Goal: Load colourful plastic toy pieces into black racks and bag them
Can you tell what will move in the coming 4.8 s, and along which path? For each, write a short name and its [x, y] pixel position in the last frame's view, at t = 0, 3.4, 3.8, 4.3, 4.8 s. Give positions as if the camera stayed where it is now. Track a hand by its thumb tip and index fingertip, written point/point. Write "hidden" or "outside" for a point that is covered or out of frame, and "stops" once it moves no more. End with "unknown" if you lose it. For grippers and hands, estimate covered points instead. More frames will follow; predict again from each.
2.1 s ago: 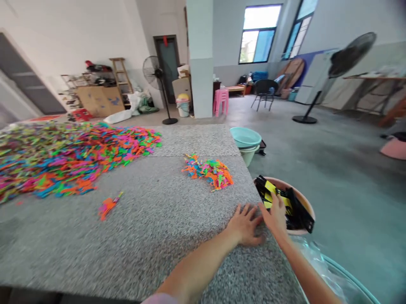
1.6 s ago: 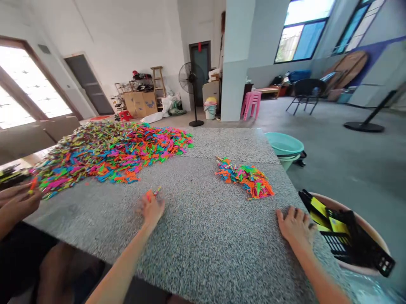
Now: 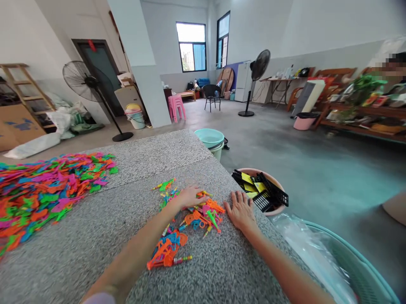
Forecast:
left hand: [203, 196]/[202, 189] [197, 247]/[177, 227] outside/[157, 302] outside/[177, 294] outside/[163, 297]

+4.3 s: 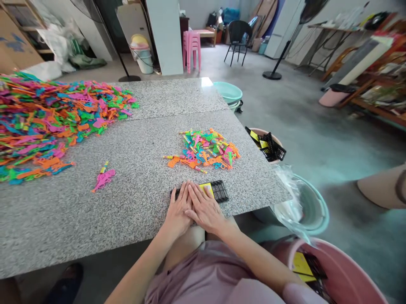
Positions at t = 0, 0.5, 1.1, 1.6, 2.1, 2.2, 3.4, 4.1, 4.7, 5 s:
black plastic rack with yellow label: [200, 193] [200, 195] [198, 201] [195, 203] [195, 202] [196, 197] [199, 192] stops
pink toy guns: [103, 178] [103, 178] [103, 178] [126, 179] [204, 187] [205, 194] [190, 197] [177, 197] [171, 199] [169, 200]
left hand: [194, 204]/[196, 186] [194, 208]/[187, 185] [160, 184]/[156, 179] [126, 184]/[126, 179] [204, 228]/[199, 207] [212, 228]/[205, 205] unknown
right hand: [186, 210]/[187, 188] [191, 203]/[197, 183] [213, 188]/[215, 180] [209, 190]/[206, 176] [212, 188]/[211, 189] [213, 192]/[213, 190] [176, 208]/[183, 208] [196, 204]/[194, 190] [196, 207]/[192, 191] [196, 207]/[193, 191]

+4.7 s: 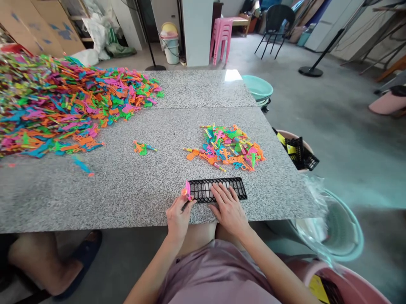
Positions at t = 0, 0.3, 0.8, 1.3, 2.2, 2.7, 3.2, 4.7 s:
green and orange toy guns: [143, 149] [143, 149] [160, 157] [169, 169] [196, 176] [189, 181] stops
blue toy guns: [82, 166] [82, 166] [136, 160] [141, 161] [141, 161] [148, 162] [174, 161] [197, 196]
blue toy guns: hidden hidden hidden hidden hidden [122, 160] [122, 160] [158, 158]
left hand: [193, 200]/[192, 198] [177, 193]/[172, 180] [169, 157]/[160, 150] [169, 159]/[164, 156] [194, 206]/[189, 195] [157, 172]/[152, 163] [180, 168]/[176, 153] [163, 159]/[156, 149]
right hand: [211, 204]/[209, 187] [210, 204]/[209, 187] [210, 204]/[209, 188] [208, 186]/[205, 180] [190, 182]/[189, 179] [191, 183]/[189, 183] [191, 163]/[187, 157] [206, 203]/[201, 195]

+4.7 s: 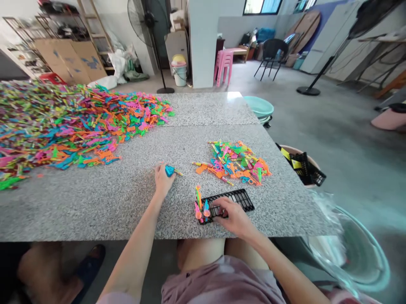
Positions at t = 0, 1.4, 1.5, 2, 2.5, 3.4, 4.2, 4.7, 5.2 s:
black plastic rack with yellow label: [226, 205] [233, 204] [231, 201] [225, 201] [223, 204] [221, 204] [216, 210] [219, 205] [221, 204]
pink toy guns: [198, 212] [199, 218] [200, 222] [196, 222] [195, 223] hidden hidden hidden hidden
green and orange toy guns: [199, 198] [193, 201] [193, 201] [189, 201] [189, 201] [187, 197] [185, 196] [182, 196] [181, 198]
blue toy guns: [206, 209] [205, 212] [205, 216] [202, 218] [200, 218] hidden hidden hidden hidden
blue toy guns: [170, 171] [215, 194] [209, 196] [202, 204] [197, 203] [199, 205] [197, 200] [195, 198] [193, 198]
pink toy guns with orange tips: hidden hidden hidden hidden hidden [210, 213] [200, 215] [198, 210] [197, 212]
blue and orange toy guns: hidden hidden hidden hidden hidden [221, 173] [224, 171] [238, 189] [207, 193]
left hand: [174, 172]/[168, 162] [202, 225]/[210, 216] [202, 226]/[211, 217] [203, 229]/[211, 221] [202, 233]/[207, 217] [198, 241]/[205, 218] [202, 227]/[204, 210] [198, 217]/[201, 210] [197, 220]/[200, 212]
right hand: [215, 216]/[211, 207] [204, 199]/[206, 197] [200, 200]/[202, 198] [197, 205]/[195, 203] [201, 202]/[197, 197] [206, 222]/[205, 219] [213, 171]/[208, 168] [245, 194]/[246, 195] [198, 201]/[195, 198]

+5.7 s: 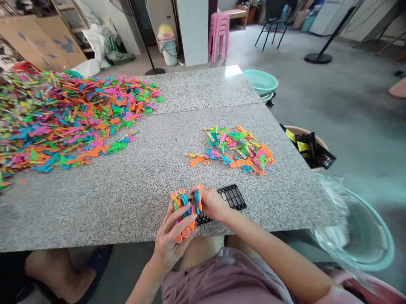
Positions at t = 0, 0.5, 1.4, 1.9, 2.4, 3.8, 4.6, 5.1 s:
black plastic rack with yellow label: [214, 206] [209, 204] [209, 203] [209, 209] [204, 211] [209, 207] [211, 209] [208, 214]
blue and orange toy guns: [197, 201] [191, 201] [186, 204] [184, 209] [181, 212] [180, 212] [183, 212] [185, 216]
orange toy guns: [196, 160] [196, 160] [196, 160] [196, 160] [189, 168] [206, 209] [191, 221] [190, 223]
right hand: [196, 203]/[189, 198] [193, 202]/[186, 195] [185, 203]/[184, 199] [186, 200]/[183, 196] [191, 174]/[183, 170] [201, 220]/[200, 219] [200, 230]/[193, 223] [216, 173]/[211, 170]

